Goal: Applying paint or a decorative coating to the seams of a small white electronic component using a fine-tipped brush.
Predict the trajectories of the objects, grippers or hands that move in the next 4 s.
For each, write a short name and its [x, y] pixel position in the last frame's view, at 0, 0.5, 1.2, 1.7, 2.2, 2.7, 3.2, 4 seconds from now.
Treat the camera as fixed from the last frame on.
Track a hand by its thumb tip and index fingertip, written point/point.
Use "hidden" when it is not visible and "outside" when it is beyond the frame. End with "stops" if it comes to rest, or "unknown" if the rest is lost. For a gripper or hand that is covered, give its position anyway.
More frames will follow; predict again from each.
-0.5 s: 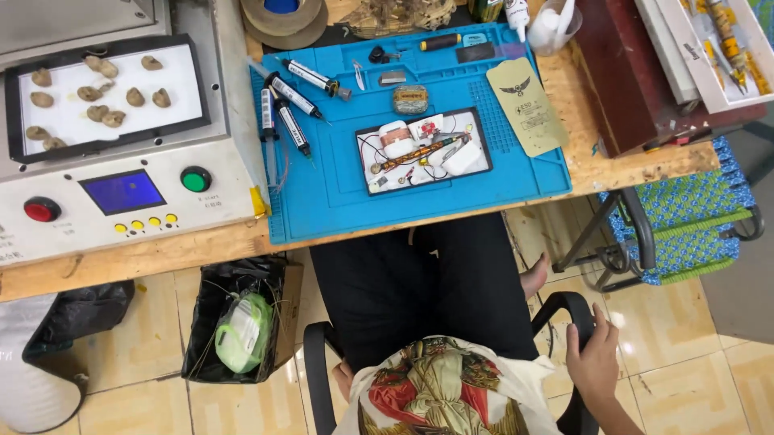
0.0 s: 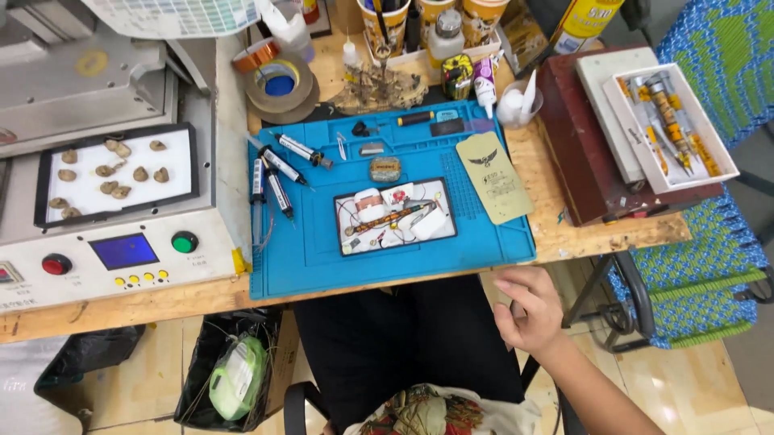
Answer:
slim orange-and-silver fine-tipped tool: [647, 128] [647, 128] [647, 128] [647, 128] [647, 128] [647, 128] outside [466, 314]
right hand: [498, 299]/[502, 285] [450, 233]/[441, 222] [414, 239]/[407, 224] [749, 213]/[763, 196] [696, 159]/[690, 148] [656, 157]/[653, 160] outside/[758, 130] [508, 336]/[488, 292]

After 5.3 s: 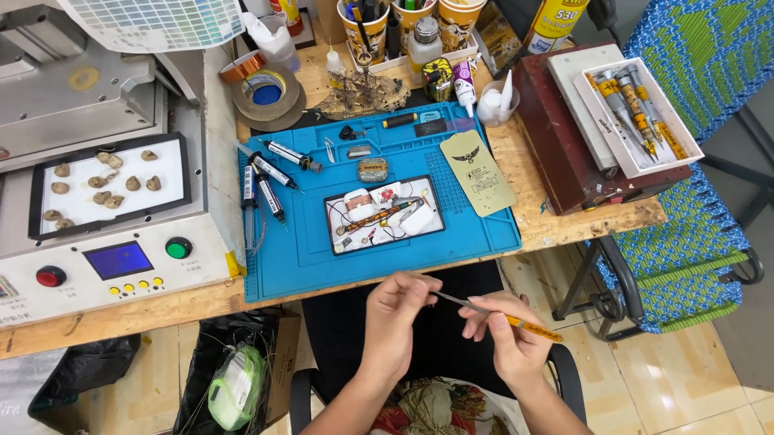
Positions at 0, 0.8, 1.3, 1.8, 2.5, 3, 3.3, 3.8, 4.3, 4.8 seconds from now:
slim orange-and-silver fine-tipped tool: [498, 315] [532, 282] [453, 258] [462, 277] [575, 168] outside outside outside [307, 36] [309, 55]
white earbud case wound with copper wire: [359, 203] [359, 203] [359, 203] [357, 210] [316, 85] [338, 86] [364, 104] [340, 111] [319, 121] [317, 125]
left hand: [428, 286]/[432, 293] [390, 313]/[395, 338] [339, 229]/[334, 210] [364, 220]/[349, 202] [315, 88]/[310, 49] [305, 53]/[348, 55] [341, 54]/[397, 70] [327, 58]/[370, 93] [279, 60]/[348, 102] [266, 71]/[346, 103]
right hand: [492, 313]/[470, 300] [546, 282]/[528, 256] [447, 241]/[439, 237] [448, 248]/[439, 248] [495, 153]/[483, 125] [404, 115]/[377, 98] [404, 125]/[378, 108] [388, 135]/[364, 110] [399, 165]/[380, 141] [387, 165]/[372, 146]

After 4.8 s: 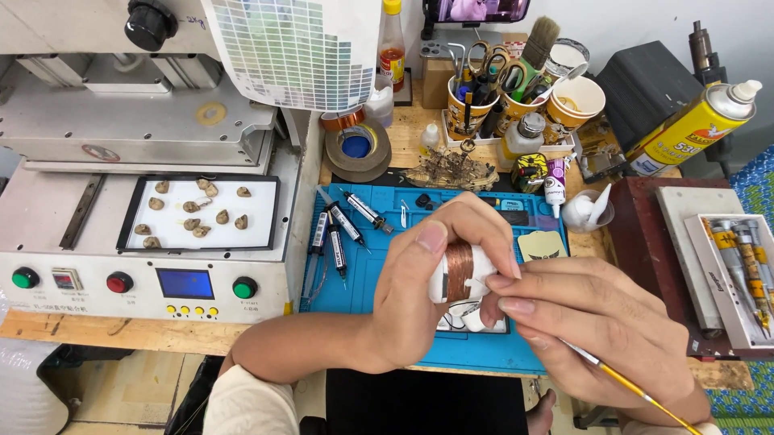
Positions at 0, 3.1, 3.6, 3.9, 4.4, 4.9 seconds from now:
slim orange-and-silver fine-tipped tool: [605, 369] [536, 279] [614, 250] [729, 240] [696, 308] [609, 341]
white earbud case wound with copper wire: [461, 272] hidden hidden hidden [450, 258] [453, 267]
right hand: [520, 327]/[510, 305] [498, 253]/[489, 241] [573, 262]/[566, 242] [668, 268]/[661, 239] [566, 288]/[552, 271] [523, 304]/[511, 289]

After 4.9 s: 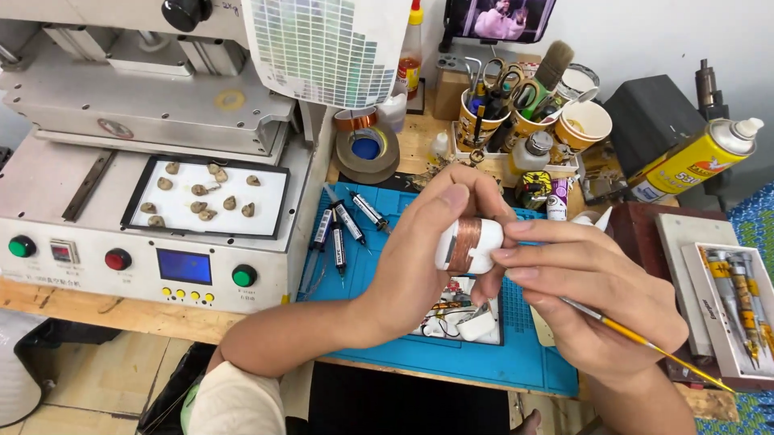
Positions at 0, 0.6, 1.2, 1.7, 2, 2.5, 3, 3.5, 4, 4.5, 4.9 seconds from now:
slim orange-and-silver fine-tipped tool: [611, 324] [604, 349] [600, 354] [541, 362] [568, 356] [590, 328] [607, 343] [605, 349] [598, 357] [573, 373] [589, 345]
white earbud case wound with copper wire: [468, 245] [474, 258] [472, 255] [434, 241] [437, 248] [459, 250] [469, 263] stops
left hand: [467, 189]/[494, 218] [464, 204]/[497, 226] [465, 201]/[499, 223] [424, 195]/[440, 190] [424, 203]/[438, 194] [445, 202]/[464, 202] [457, 210]/[483, 206] [462, 210]/[483, 204] [455, 212]/[480, 206] [439, 224]/[461, 209] [434, 225]/[452, 202]
right hand: [531, 287]/[519, 273] [521, 317]/[515, 294] [507, 307]/[499, 281] [497, 294]/[482, 274] [484, 294]/[489, 277] [504, 292]/[497, 272] [516, 308]/[507, 289] [514, 311]/[506, 292] [509, 310]/[504, 295] [495, 310]/[496, 298] [513, 299]/[496, 281]

